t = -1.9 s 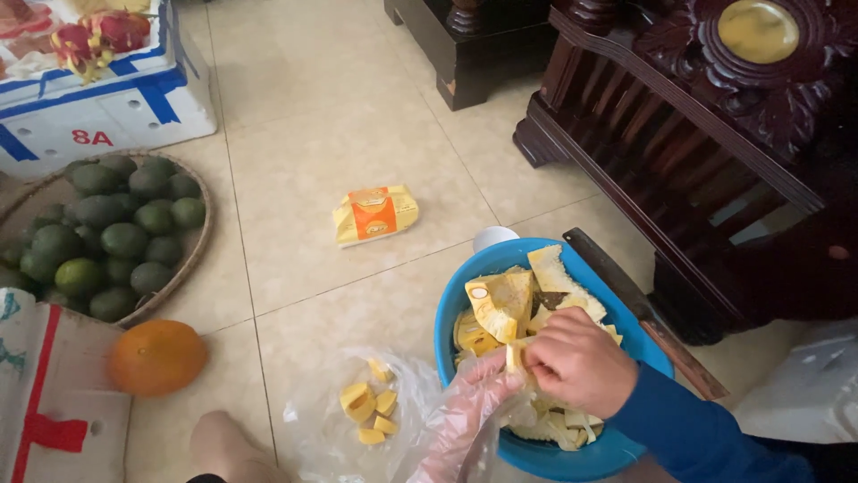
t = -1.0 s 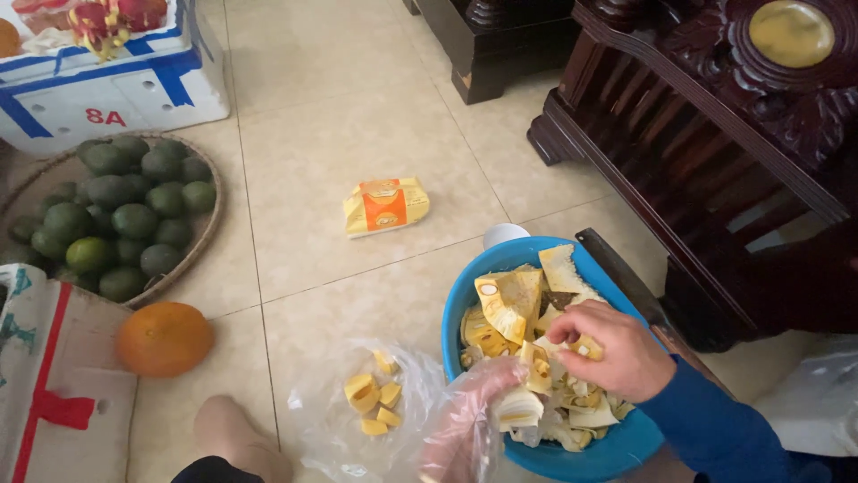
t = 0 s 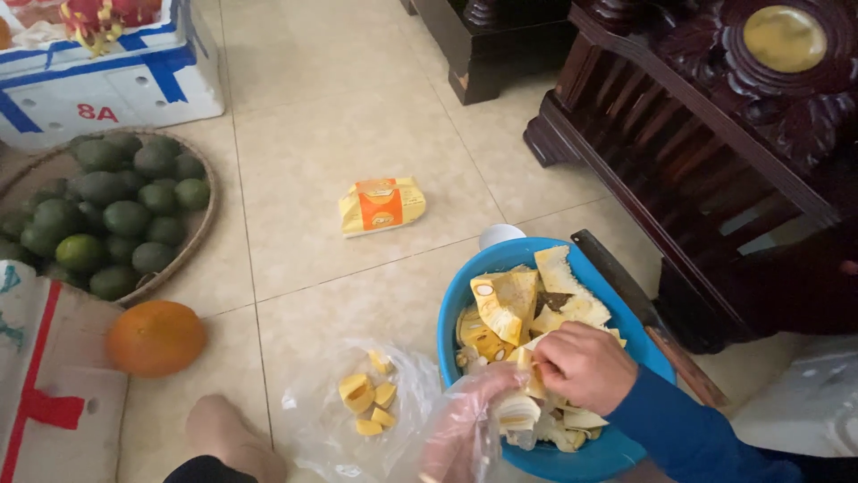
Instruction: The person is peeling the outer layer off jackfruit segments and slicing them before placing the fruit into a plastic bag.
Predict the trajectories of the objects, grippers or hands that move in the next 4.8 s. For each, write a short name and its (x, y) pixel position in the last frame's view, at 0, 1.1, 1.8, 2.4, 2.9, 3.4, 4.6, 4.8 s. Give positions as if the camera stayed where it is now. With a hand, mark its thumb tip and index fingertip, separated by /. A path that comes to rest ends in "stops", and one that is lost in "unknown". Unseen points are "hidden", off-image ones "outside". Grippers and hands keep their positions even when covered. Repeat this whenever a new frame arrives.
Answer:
small jackfruit segment: (526, 384) (520, 389) (518, 393) (483, 419) (488, 404) (535, 383) (610, 326) (597, 322)
left hand: (531, 379)/(529, 379) (519, 372)/(524, 377) (509, 387)/(516, 369) (446, 369)/(484, 356) (464, 370)/(486, 372) (483, 348)/(519, 318) (624, 362)/(603, 295) (595, 353)/(582, 299)
right hand: (545, 358)/(549, 365) (556, 328)/(558, 330) (554, 362)/(530, 304) (472, 330)/(468, 312) (444, 323)/(434, 299) (549, 402)/(530, 346) (631, 339)/(634, 317) (629, 329)/(626, 313)

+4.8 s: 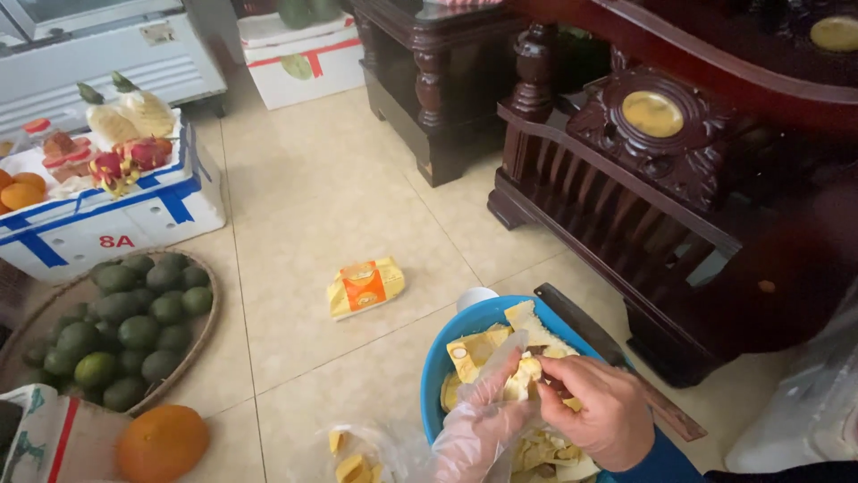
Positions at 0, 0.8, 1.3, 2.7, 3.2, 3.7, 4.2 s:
small jackfruit segment: (524, 377) (469, 365) (491, 369) (528, 401) (572, 381) (535, 379) (530, 385)
left hand: (529, 406)/(517, 357) (465, 369)/(505, 358) (481, 360)/(512, 340) (530, 414)/(504, 343) (504, 373)/(516, 358) (509, 376)/(535, 353) (530, 392)/(534, 373)
right hand: (545, 379)/(541, 366) (576, 372)/(574, 371) (517, 394)/(522, 365) (538, 397)/(532, 373) (585, 386)/(575, 348) (560, 377)/(551, 357) (552, 387)/(542, 373)

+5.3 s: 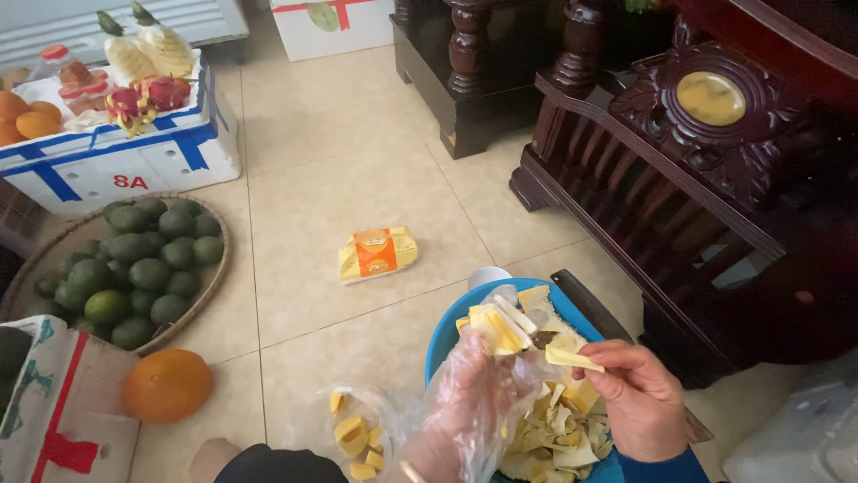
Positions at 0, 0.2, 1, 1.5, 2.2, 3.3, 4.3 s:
small jackfruit segment: (499, 327) (490, 323) (496, 330) (515, 345) (502, 333) (486, 376) (508, 374)
left hand: (481, 336)/(515, 314) (477, 324)/(503, 307) (478, 325)/(525, 304) (501, 342)/(518, 318) (483, 327)/(521, 326) (478, 353)/(506, 370) (494, 371)/(512, 348)
right hand: (595, 377)/(595, 362) (608, 361)/(606, 352) (587, 392)/(603, 351) (537, 343)/(538, 350) (521, 367)/(521, 353) (567, 378)/(567, 348) (563, 367)/(553, 354)

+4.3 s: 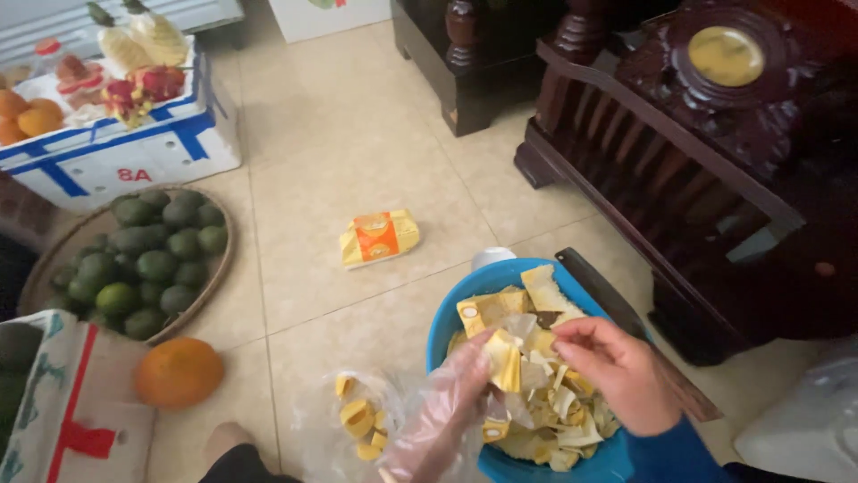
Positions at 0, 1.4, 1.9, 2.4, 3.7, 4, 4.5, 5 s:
cleaver with wooden handle: (626, 321) (582, 404) (579, 407) (559, 396) (619, 368) stops
small jackfruit segment: (504, 361) hidden hidden hidden (478, 347) (482, 366) (493, 349) (420, 383)
right hand: (566, 351)/(556, 338) (629, 450)/(639, 449) (636, 414)/(618, 439) (593, 430)/(605, 432) (597, 348)/(593, 343) (541, 356)/(539, 333) (513, 345)/(511, 337) (433, 397)/(423, 350)

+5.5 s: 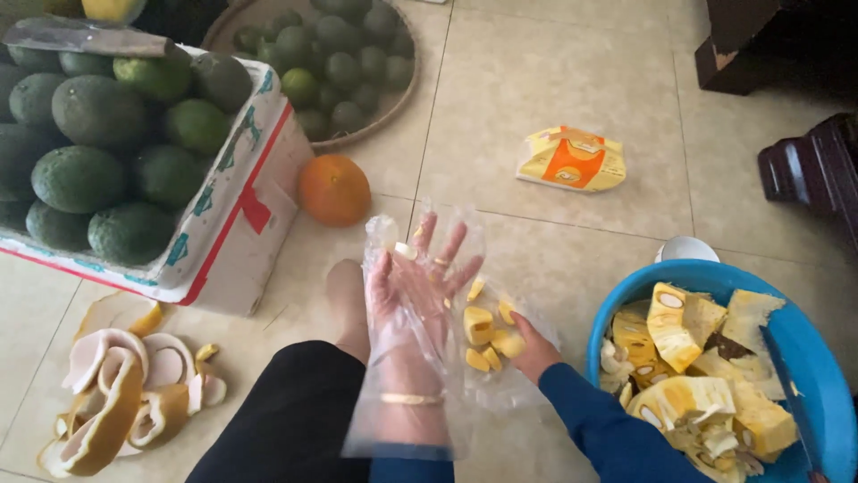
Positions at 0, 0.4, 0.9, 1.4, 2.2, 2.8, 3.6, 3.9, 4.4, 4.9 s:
small jackfruit segment: (508, 313) hidden hidden hidden hidden hidden (555, 368) stops
large jackfruit chunk: (753, 413) (753, 413) (753, 413) (753, 413) (735, 399) (775, 405) (765, 390) (787, 407) (781, 427) (813, 449)
left hand: (388, 249)/(418, 224) (439, 261)/(472, 227) (641, 321)/(664, 282) (591, 274)/(585, 279) (701, 331)/(601, 295) (701, 336)/(630, 299) (765, 401)/(739, 352) (765, 438)/(743, 377) (785, 446)/(770, 398) (775, 479)/(781, 419)
right hand: (510, 352)/(513, 312) (534, 351)/(538, 345) (712, 368)/(714, 365) (727, 466)/(734, 451) (722, 446)/(733, 393) (767, 433)/(785, 394) (725, 439)/(821, 392) (772, 425)/(782, 326) (759, 429)/(750, 375) (856, 417)/(782, 375)

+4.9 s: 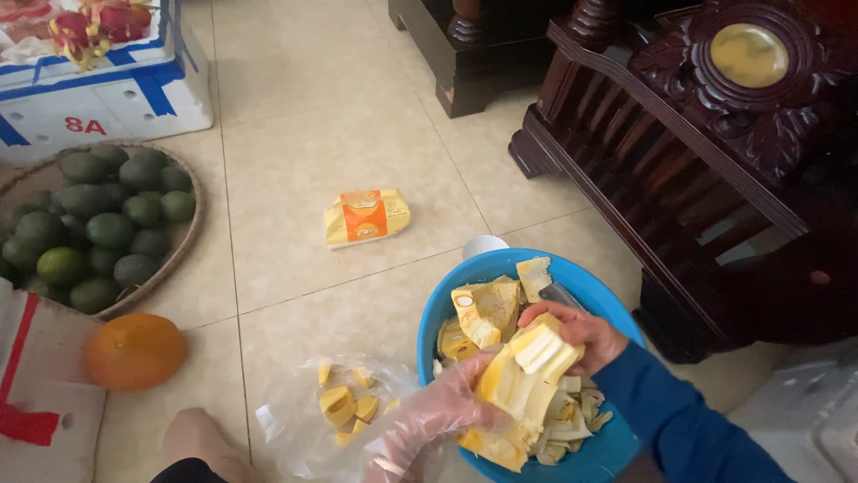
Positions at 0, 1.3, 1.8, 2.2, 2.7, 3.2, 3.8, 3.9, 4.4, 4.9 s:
large jackfruit chunk: (523, 382) (482, 397) (485, 340) (491, 344) (489, 347) (496, 359) (510, 376) (505, 369) (426, 329) (478, 346)
jackfruit piece with white fibers: hidden hidden hidden hidden hidden hidden hidden hidden (618, 374) (553, 430)
left hand: (508, 422)/(523, 363) (468, 363)/(469, 334) (490, 370)/(470, 325) (490, 372)/(479, 324) (490, 370)/(486, 326) (469, 360)/(481, 326) (464, 376)/(498, 337) (459, 370)/(494, 329) (395, 343)/(413, 302) (451, 357)/(458, 313)
right hand: (561, 335)/(521, 326) (496, 416)/(456, 347) (500, 371)/(498, 318) (507, 374)/(502, 326) (512, 373)/(504, 329) (534, 371)/(513, 316) (575, 364)/(527, 290) (575, 356)/(536, 292) (613, 372)/(638, 329) (565, 357)/(592, 323)

